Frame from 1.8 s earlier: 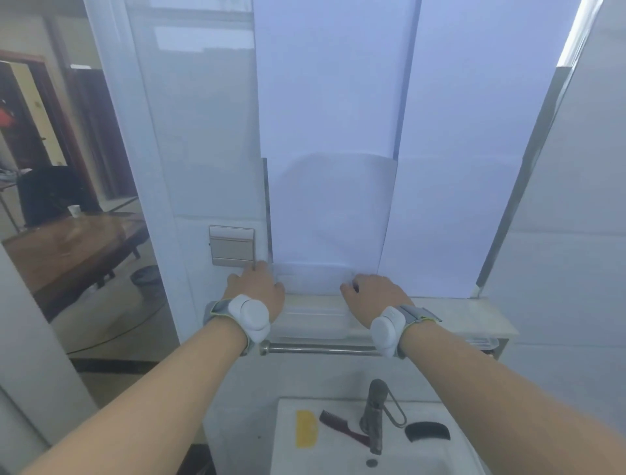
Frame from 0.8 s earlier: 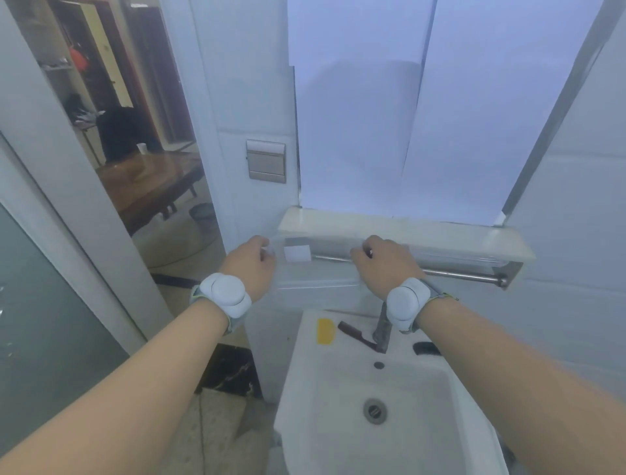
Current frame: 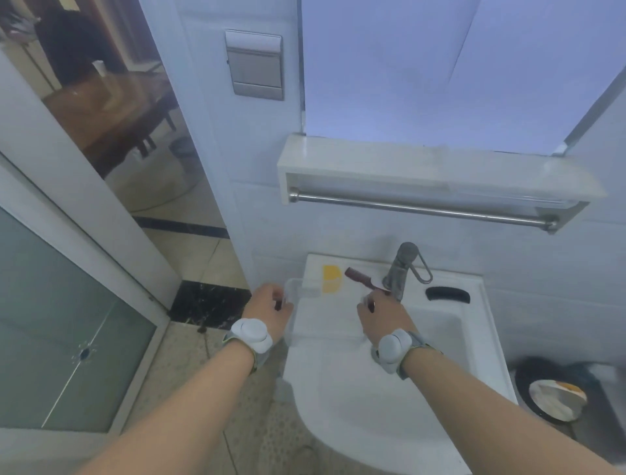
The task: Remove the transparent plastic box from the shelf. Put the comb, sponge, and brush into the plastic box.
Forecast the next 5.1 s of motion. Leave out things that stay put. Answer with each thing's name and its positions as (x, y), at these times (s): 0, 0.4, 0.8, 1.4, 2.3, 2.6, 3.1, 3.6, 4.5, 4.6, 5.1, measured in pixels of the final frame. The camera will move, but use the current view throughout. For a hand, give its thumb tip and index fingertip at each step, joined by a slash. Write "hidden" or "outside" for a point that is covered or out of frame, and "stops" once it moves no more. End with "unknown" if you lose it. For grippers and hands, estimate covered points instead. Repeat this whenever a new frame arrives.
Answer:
transparent plastic box: (328, 311) (318, 327) (319, 326) (319, 326) (322, 328) (320, 327) (317, 329) (317, 326) (319, 332) (321, 331) (326, 333)
small yellow comb: (332, 278) (332, 278) (332, 278) (332, 278) (324, 273) (321, 268) (315, 316) (306, 338) (309, 343) stops
dark red comb with handle: (365, 281) (365, 281) (365, 281) (365, 281) (365, 281) (365, 281) (365, 281) (365, 281) (365, 281) (365, 281) (353, 273)
left hand: (290, 301)/(285, 299) (288, 315)/(279, 327) (291, 313)/(278, 328) (290, 313)/(276, 326) (292, 316)/(281, 330) (291, 315)/(279, 329) (289, 312)/(281, 331) (292, 316)/(283, 334) (293, 316)/(281, 331) (293, 317)/(282, 331) (297, 319)/(282, 333)
right hand: (362, 303)/(368, 313) (351, 324)/(357, 329) (352, 323)/(357, 326) (344, 283)/(350, 279) (329, 282)/(342, 276) (329, 269)/(329, 267) (326, 311)/(328, 324) (312, 344)/(319, 346) (321, 304)/(330, 320) (328, 292)/(336, 306) (364, 283)/(367, 286)

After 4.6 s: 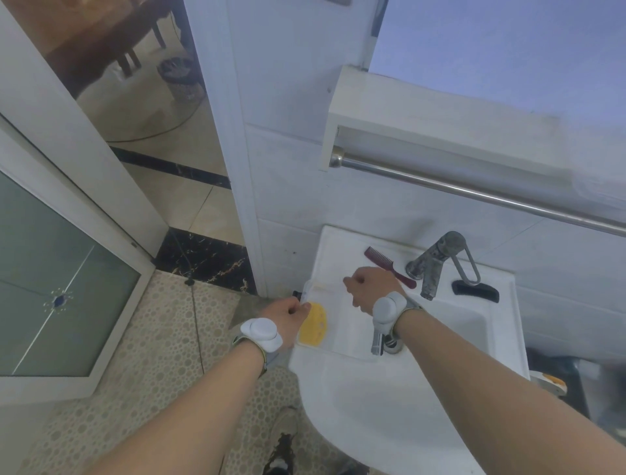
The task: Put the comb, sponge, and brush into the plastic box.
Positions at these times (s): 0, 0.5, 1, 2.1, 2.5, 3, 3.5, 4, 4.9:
transparent plastic box: (338, 323) (342, 325) (343, 326) (345, 327) (342, 328) (342, 329) (342, 328) (352, 327) (351, 326)
dark red comb with handle: (388, 265) (378, 254) (369, 254) (344, 273) (338, 304) (334, 311) (333, 312) (340, 312) (340, 312)
curved black comb: (475, 291) (475, 291) (475, 291) (475, 291) (475, 291) (475, 291) (475, 291) (475, 291) (459, 287)
left hand: (307, 303)/(292, 319) (310, 306)/(292, 321) (310, 306)/(293, 321) (313, 307)/(295, 321) (316, 309)/(298, 325) (315, 310)/(297, 326) (317, 311)/(299, 326) (322, 311)/(304, 324) (319, 307)/(304, 319)
right hand: (350, 279)/(358, 296) (387, 270)/(392, 273) (382, 265)/(385, 257) (352, 276)/(356, 283) (349, 303)/(352, 311) (347, 308)/(350, 316) (350, 312)/(350, 313) (391, 306)/(385, 313) (463, 290)/(461, 290)

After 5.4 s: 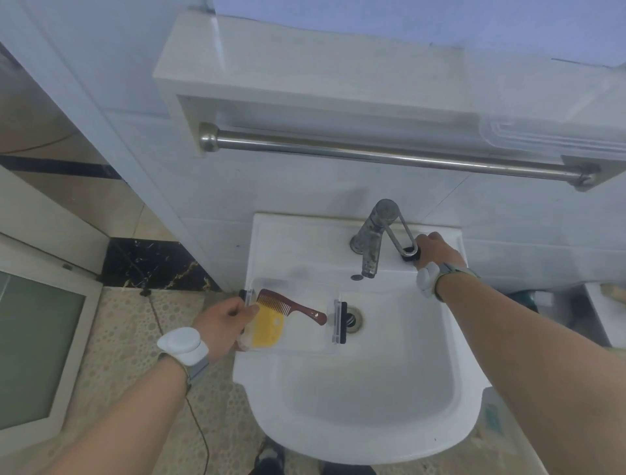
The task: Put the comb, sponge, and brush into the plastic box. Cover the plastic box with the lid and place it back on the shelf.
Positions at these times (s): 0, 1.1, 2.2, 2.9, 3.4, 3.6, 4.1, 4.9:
transparent plastic box: (293, 319) (290, 322) (278, 322) (277, 324) (327, 283) (363, 278) (402, 261) (402, 255)
transparent plastic lid: (551, 108) (551, 108) (551, 108) (551, 108) (551, 108) (551, 108) (551, 108) (516, 108)
curved black comb: (412, 254) (323, 326) (234, 370) (456, 326) stops
left hand: (256, 307)/(239, 323) (254, 309)/(237, 330) (251, 312)/(235, 333) (248, 321)/(225, 329) (290, 267)/(268, 274) (314, 251)/(296, 263) (350, 232)/(340, 239) (355, 226)/(342, 236)
right hand: (412, 257)/(419, 252) (347, 300)/(348, 308) (281, 333)/(285, 329) (288, 319)/(295, 319) (357, 254)/(353, 263) (415, 222)/(412, 233) (603, 137)/(602, 108) (578, 147)/(581, 130)

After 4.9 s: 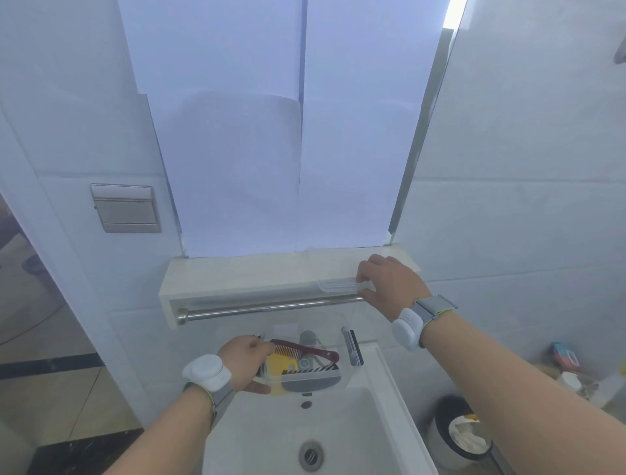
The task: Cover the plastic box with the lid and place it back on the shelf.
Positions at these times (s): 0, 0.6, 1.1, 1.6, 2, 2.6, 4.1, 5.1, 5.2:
transparent plastic box: (307, 362) (303, 365) (292, 376) (276, 403) (267, 413) (250, 412) (232, 427) stops
transparent plastic lid: (344, 271) (344, 261) (307, 316) (278, 377) (268, 391) (250, 396) (233, 419) stops
left hand: (275, 350)/(270, 359) (270, 354)/(263, 366) (258, 356)/(243, 375) (242, 381)/(233, 403) (228, 393)/(221, 418) (214, 417)/(209, 412) (197, 425)/(189, 427) (197, 420)/(186, 421) (198, 421)/(187, 421)
right hand: (362, 288)/(361, 281) (363, 242)/(362, 238) (322, 278)/(319, 289) (291, 336)/(288, 343) (282, 340)/(279, 345) (282, 376)/(288, 384) (258, 406)/(266, 402) (261, 404)/(271, 410) (261, 404)/(271, 408)

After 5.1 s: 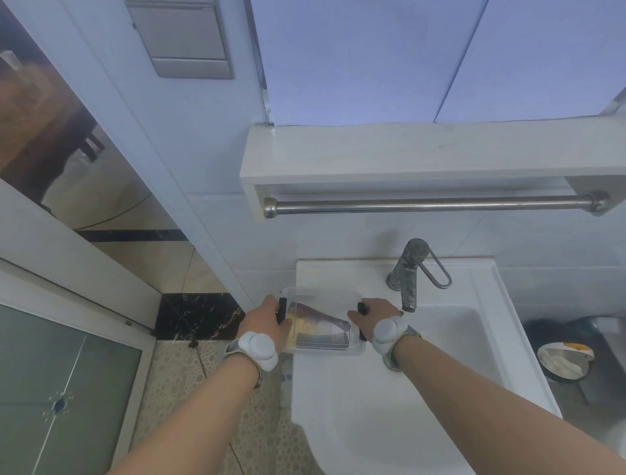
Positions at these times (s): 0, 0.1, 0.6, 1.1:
transparent plastic box: (321, 326) (321, 326) (332, 292) (335, 284)
transparent plastic lid: (321, 318) (321, 318) (332, 285) (335, 274)
left hand: (287, 316)/(276, 315) (288, 317)/(277, 315) (296, 293)/(297, 279) (302, 288)/(293, 265)
right hand: (352, 310)/(364, 318) (352, 310)/(364, 316) (359, 283)/(376, 266) (355, 278)/(369, 264)

